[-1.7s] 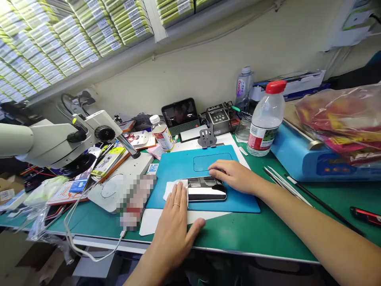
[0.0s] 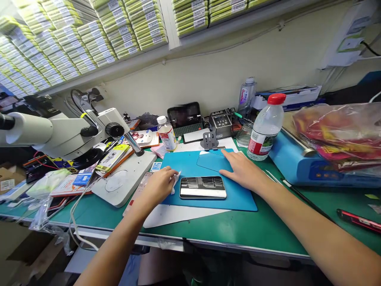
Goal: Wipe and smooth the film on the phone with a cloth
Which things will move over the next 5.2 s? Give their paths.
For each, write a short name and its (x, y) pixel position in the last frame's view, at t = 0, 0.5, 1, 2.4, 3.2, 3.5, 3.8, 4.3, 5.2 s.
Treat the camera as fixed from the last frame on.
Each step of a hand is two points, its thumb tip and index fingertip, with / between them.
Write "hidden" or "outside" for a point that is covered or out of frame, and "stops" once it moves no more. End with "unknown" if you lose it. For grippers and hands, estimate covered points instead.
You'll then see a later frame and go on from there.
white cleaning cloth: (175, 181) (182, 169) (175, 170) stops
clear screen protector film with black border: (214, 163) (214, 161) (214, 158) (200, 162) (203, 180) (202, 183) (202, 185) (203, 184) (202, 187)
left hand: (174, 175)/(179, 175) (188, 179)/(191, 172) (203, 182)/(204, 172) (192, 175)/(191, 157) (201, 195)/(197, 168) (195, 200)/(188, 167) (190, 200)/(186, 170) (189, 195)/(182, 174) (187, 195)/(184, 178)
right hand: (219, 169)/(217, 151) (216, 169)/(219, 153) (215, 164)/(220, 149) (225, 166)/(212, 143) (209, 193)/(200, 162) (211, 192)/(202, 165) (213, 196)/(201, 169) (214, 195)/(202, 168) (215, 201)/(202, 171)

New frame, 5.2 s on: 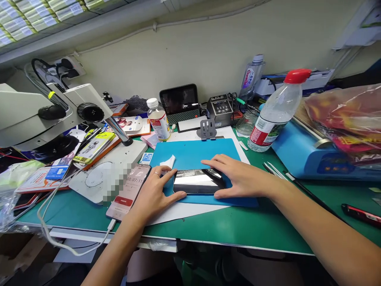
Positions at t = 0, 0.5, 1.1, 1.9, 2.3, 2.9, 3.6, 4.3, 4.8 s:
white cleaning cloth: (168, 162) (168, 162) (168, 162) (168, 162) (168, 162) (168, 162) (189, 177) (185, 176) (190, 178)
left hand: (182, 189)/(179, 170) (182, 189)/(180, 169) (180, 189)/(177, 171) (181, 190)/(178, 172) (182, 191)/(178, 173) (178, 184)/(175, 168) (190, 190)/(192, 185) (189, 195)/(191, 183) (188, 197)/(194, 183)
right hand: (214, 197)/(200, 163) (215, 199)/(200, 161) (212, 197)/(200, 162) (217, 194)/(205, 163) (216, 192)/(204, 168) (213, 180)/(202, 160) (221, 157)/(204, 160) (223, 155)/(204, 160) (223, 154)/(204, 161)

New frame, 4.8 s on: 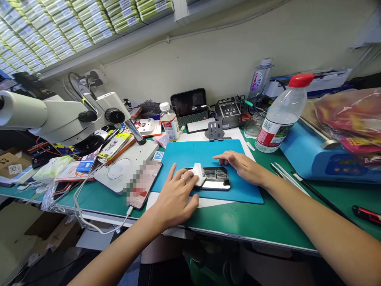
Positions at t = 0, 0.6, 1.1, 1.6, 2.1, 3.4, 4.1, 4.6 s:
white cleaning cloth: (198, 174) (202, 171) (220, 169) (204, 168) (197, 166) (209, 175) (220, 182) (221, 186)
left hand: (196, 192)/(202, 180) (198, 188)/(204, 177) (225, 189)/(223, 175) (208, 188)/(209, 175) (197, 184)/(199, 170) (207, 199)/(213, 182) (217, 206)/(223, 187) (218, 201)/(224, 192)

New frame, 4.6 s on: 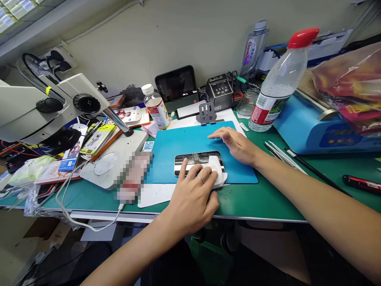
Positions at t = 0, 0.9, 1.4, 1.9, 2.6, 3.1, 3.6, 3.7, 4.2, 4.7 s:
white cleaning cloth: (215, 170) (218, 170) (219, 168) (217, 166) (205, 160) (204, 160) (200, 161) (204, 163) (208, 163) (192, 162)
left hand: (213, 185)/(219, 175) (218, 167)/(211, 167) (215, 164)/(209, 165) (213, 163)/(210, 166) (205, 158)/(200, 161) (202, 158)/(197, 162) (197, 158)/(194, 161) (202, 159)/(198, 163) (205, 159)/(201, 164) (190, 158)/(187, 163)

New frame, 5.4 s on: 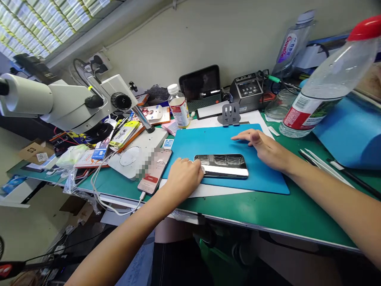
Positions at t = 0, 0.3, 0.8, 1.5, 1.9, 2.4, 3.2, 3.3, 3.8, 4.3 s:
white cleaning cloth: (202, 171) (217, 174) (223, 160) (217, 164) (225, 170) (220, 160) (228, 168) (239, 168) (202, 176) (189, 174)
left hand: (199, 166)/(196, 171) (213, 170)/(209, 175) (216, 157)/(214, 161) (213, 160)/(210, 165) (220, 163)/(217, 168) (216, 158)/(213, 162) (222, 165)/(220, 167) (229, 165)/(228, 166) (197, 172)/(194, 179) (187, 168)/(183, 178)
right hand: (254, 131)/(230, 141) (253, 132)/(229, 143) (254, 132)/(230, 143) (253, 133)/(229, 143) (253, 134)/(229, 143) (249, 134)/(229, 142) (232, 181)/(218, 153) stops

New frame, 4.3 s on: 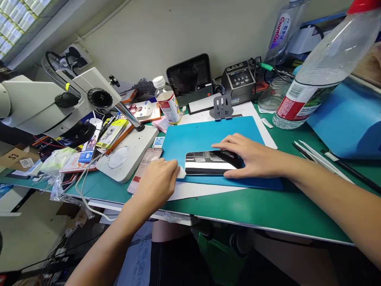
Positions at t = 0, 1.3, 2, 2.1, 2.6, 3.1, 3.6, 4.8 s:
white cleaning cloth: (180, 172) (207, 163) (203, 159) (208, 155) (214, 155) (221, 157) (223, 162) (213, 159)
left hand: (177, 167)/(174, 177) (200, 161)/(198, 166) (199, 153)/(198, 159) (202, 150)/(200, 155) (205, 150)/(204, 155) (214, 152)/(214, 154) (215, 158)/(216, 161) (205, 156)/(205, 158)
right hand: (224, 176)/(209, 148) (236, 147)/(210, 146) (235, 146)/(211, 146) (236, 145)/(210, 145) (239, 144)/(210, 145) (241, 142)/(211, 143) (246, 141)/(212, 142) (244, 137)/(213, 140)

